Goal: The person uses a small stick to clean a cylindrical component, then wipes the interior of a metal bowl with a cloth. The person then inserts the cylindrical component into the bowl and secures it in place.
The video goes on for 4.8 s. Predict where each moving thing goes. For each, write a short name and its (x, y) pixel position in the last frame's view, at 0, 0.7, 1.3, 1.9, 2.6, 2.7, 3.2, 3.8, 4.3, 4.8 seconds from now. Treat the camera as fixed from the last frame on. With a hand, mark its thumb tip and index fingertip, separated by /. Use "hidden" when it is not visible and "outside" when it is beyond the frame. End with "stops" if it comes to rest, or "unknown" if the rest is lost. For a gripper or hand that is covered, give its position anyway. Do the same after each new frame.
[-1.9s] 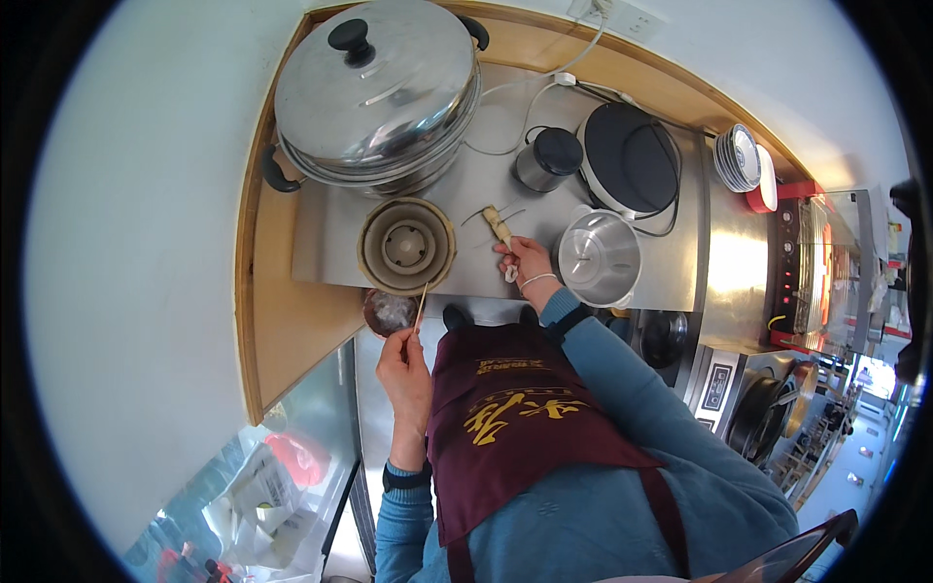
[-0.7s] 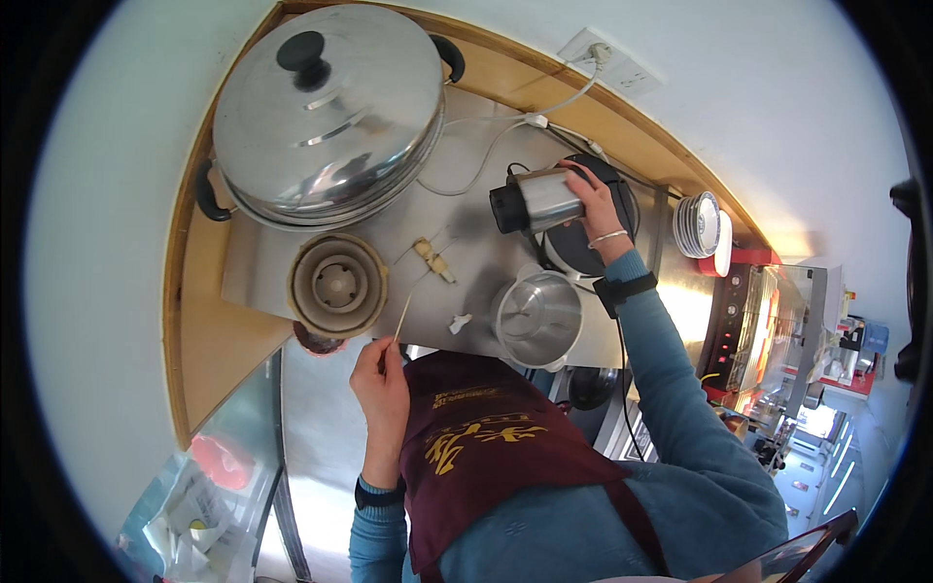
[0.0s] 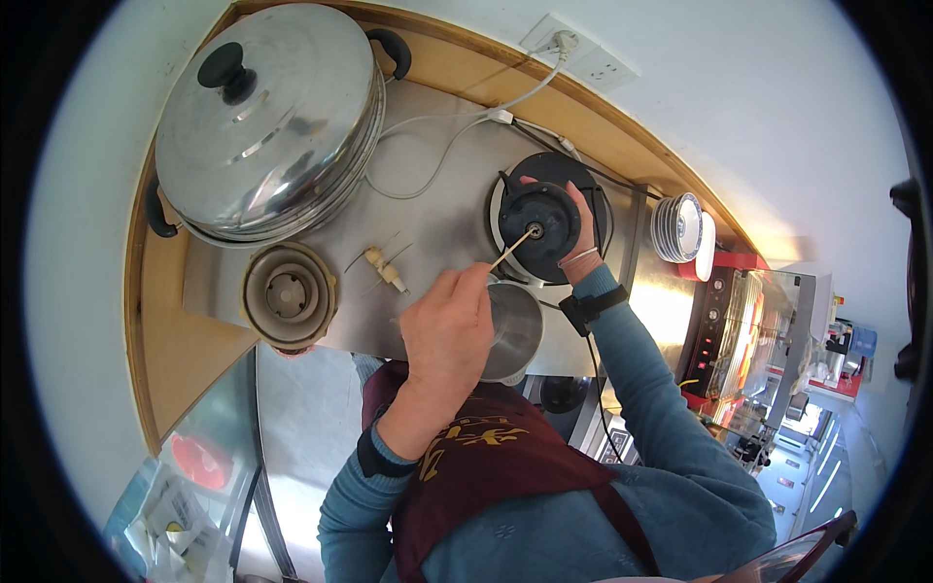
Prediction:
thin wooden stick: (509, 249) (512, 262) (376, 312) (313, 383) hidden hidden hidden hidden hidden hidden
steel and black cylindrical motor unit: (539, 223) (542, 232) (512, 205) (473, 198) (491, 213) (493, 216) (504, 234) (515, 241) (482, 227) (457, 225)
small white tissue scrap: (414, 332) (414, 332) (414, 332) (414, 332) (414, 332) (414, 332) (422, 301) (456, 249) (362, 341) (289, 369)
left hand: (480, 286)/(485, 269) (477, 290)/(483, 278) (360, 341)/(362, 333) (314, 405)/(316, 401) (338, 380)/(340, 376) (366, 371)/(365, 367) (423, 302)/(420, 295) (461, 254)/(462, 250) (359, 344)/(358, 335) (286, 371)/(288, 370)
right hand: (570, 182)/(522, 181) (563, 188)/(515, 188) (549, 179)/(538, 173) (475, 183)/(496, 148) (505, 198)/(527, 166) (510, 203)/(532, 173) (538, 211)/(540, 192) (555, 216)/(544, 198) (496, 212)/(517, 181) (459, 215)/(482, 178)

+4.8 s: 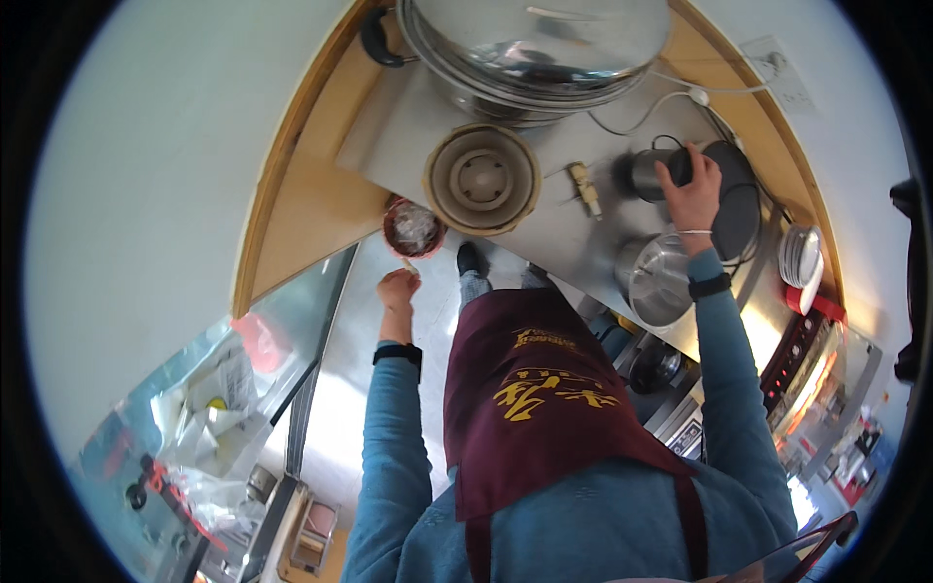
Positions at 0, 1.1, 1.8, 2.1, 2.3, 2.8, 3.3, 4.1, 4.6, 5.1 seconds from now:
steel chopper bowl: (657, 278) (626, 299) (627, 275) (614, 283) (611, 284) (591, 297) (578, 321) (599, 328) (599, 320) (604, 313)
white wiping tissue: hidden hidden hidden hidden hidden hidden (571, 286) (593, 294) (565, 324) (579, 292)
left hand: (403, 268)/(405, 268) (640, 300)/(635, 265) (529, 393)/(520, 387) (541, 349)/(537, 333) (537, 363)/(526, 354) (567, 288)/(564, 282) (597, 301)/(602, 288) (571, 286)/(570, 276) (606, 306)/(609, 293) (589, 317)/(585, 307)
right hand: (660, 166)/(687, 142) (658, 323)/(671, 296) (659, 299)/(668, 271) (657, 297)/(664, 266) (655, 296)/(661, 262) (637, 306)/(642, 270) (626, 321)/(627, 283) (644, 321)/(645, 287) (644, 312)/(648, 278) (648, 309)/(650, 275)

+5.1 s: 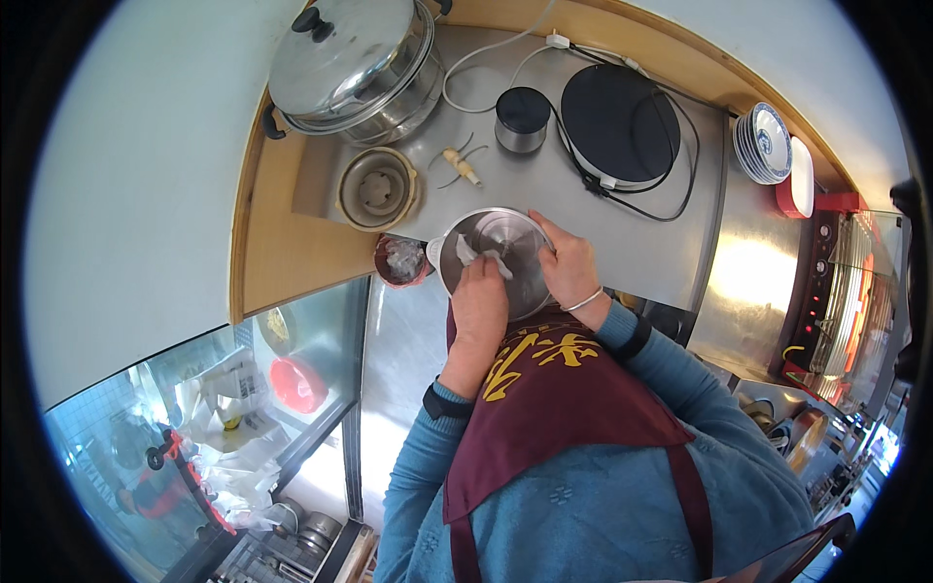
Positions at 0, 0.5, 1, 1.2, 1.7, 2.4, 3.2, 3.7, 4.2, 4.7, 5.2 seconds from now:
steel chopper bowl: (494, 264) (491, 264) (487, 267) (494, 260) (418, 329) (341, 310) (350, 319) (364, 301) (385, 295) (399, 294) (415, 279)
white wiping tissue: (483, 257) (496, 256) (523, 272) (506, 275) (297, 359) (321, 304) hidden hidden hidden hidden (422, 266)
left hand: (502, 278)/(496, 269) (487, 269)/(486, 256) (531, 276)/(532, 264) (500, 280)/(503, 266) (297, 366)/(290, 355) (311, 311)/(306, 300) (370, 295)/(370, 286) (410, 309)/(412, 306) (433, 298)/(436, 292) (413, 274)/(415, 267) (423, 259)/(424, 255)
right hand: (545, 249)/(532, 215) (545, 247)/(529, 211) (542, 251)/(527, 218) (547, 242)/(532, 211) (451, 301)/(452, 305) (371, 294)/(358, 268) (389, 296)/(363, 265) (402, 280)/(382, 253) (430, 274)/(413, 244) (449, 272)/(431, 243) (466, 262)/(450, 231)

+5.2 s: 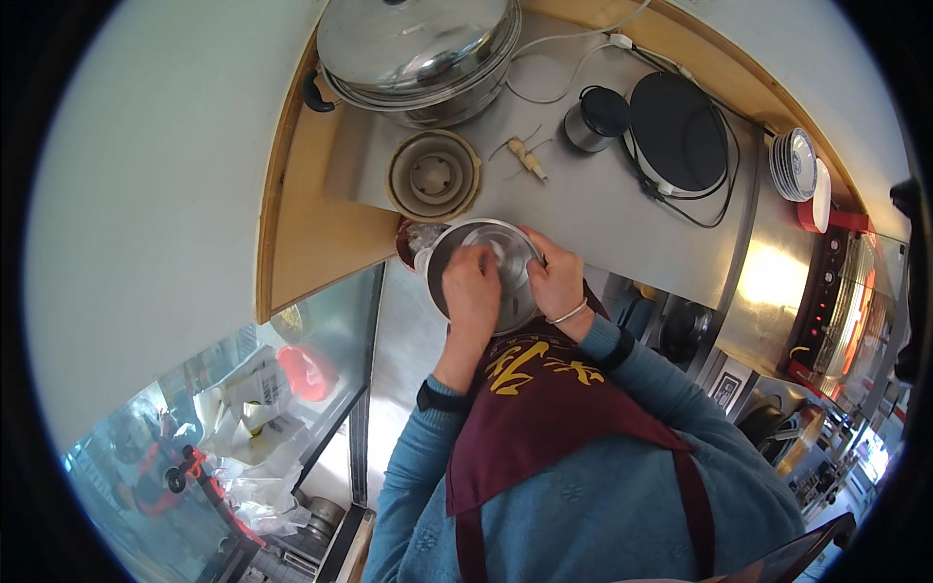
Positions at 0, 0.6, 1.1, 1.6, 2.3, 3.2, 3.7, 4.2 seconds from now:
steel chopper bowl: (484, 277) (499, 268) (500, 265) (503, 268) (506, 268) (515, 262) (529, 268) (547, 264)
white wiping tissue: (487, 262) (504, 272) (504, 264) (519, 240) hidden hidden hidden (552, 294)
left hand: (489, 255)/(488, 250) (499, 278)/(502, 279) (490, 264)/(486, 254) (511, 251)/(507, 246) (546, 274)/(549, 263) (557, 271)/(559, 256) (519, 269)/(514, 265) (533, 307)/(541, 294)
right hand: (539, 261)/(524, 228) (555, 256)/(541, 223) (557, 249)/(544, 217) (557, 253)/(544, 221) (560, 258)/(549, 226) (575, 255)/(565, 220) (584, 262)/(572, 228) (599, 260)/(591, 226)

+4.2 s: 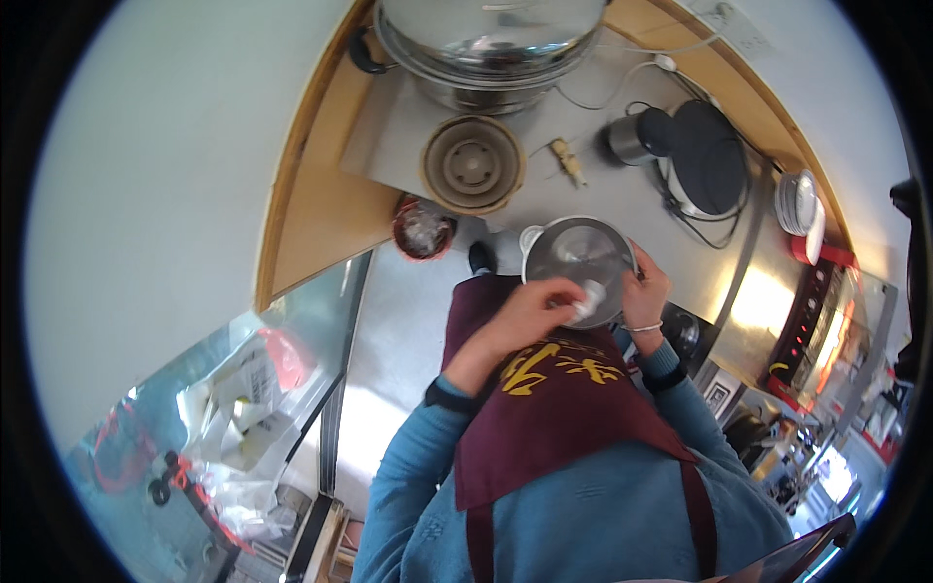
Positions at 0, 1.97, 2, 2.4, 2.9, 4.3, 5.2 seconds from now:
steel chopper bowl: (579, 270) (630, 413) (630, 415) (615, 439) (562, 451) (576, 388) (624, 233)
white wiping tissue: (588, 300) hidden hidden (602, 382) hidden (546, 424) (433, 368)
left hand: (568, 312)/(576, 300) (589, 344)/(587, 336) (592, 343)/(587, 335) (565, 361)/(568, 357) (563, 393)/(568, 384) (535, 396)/(538, 391) (430, 349)/(432, 348)
right hand: (630, 271)/(626, 238) (613, 397)/(631, 374) (614, 399)/(633, 376) (613, 412)/(631, 392) (584, 410)/(591, 387) (609, 348)/(618, 323) (663, 247)/(655, 240)

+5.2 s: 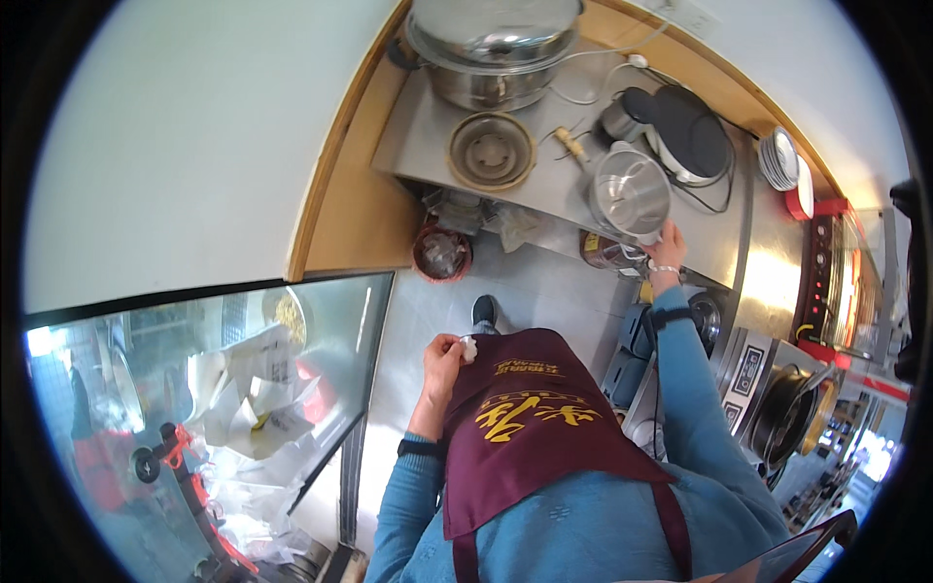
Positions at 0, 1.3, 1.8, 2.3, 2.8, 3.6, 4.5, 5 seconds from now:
white wiping tissue: (466, 348) (415, 191) (404, 150) (412, 149) stops
left hand: (460, 341)/(462, 341) (410, 203)/(409, 199) (399, 172)/(394, 161) (474, 349)/(476, 347) (444, 383)/(445, 383) (431, 381)/(435, 383) (477, 316)/(468, 317) (572, 174)/(571, 170)
right hand: (668, 220)/(660, 218) (467, 225)/(465, 207) (523, 328)/(521, 319) (533, 371)/(530, 364) (550, 415)/(547, 407) (551, 348)/(543, 337) (637, 231)/(646, 210) (653, 238)/(660, 210)

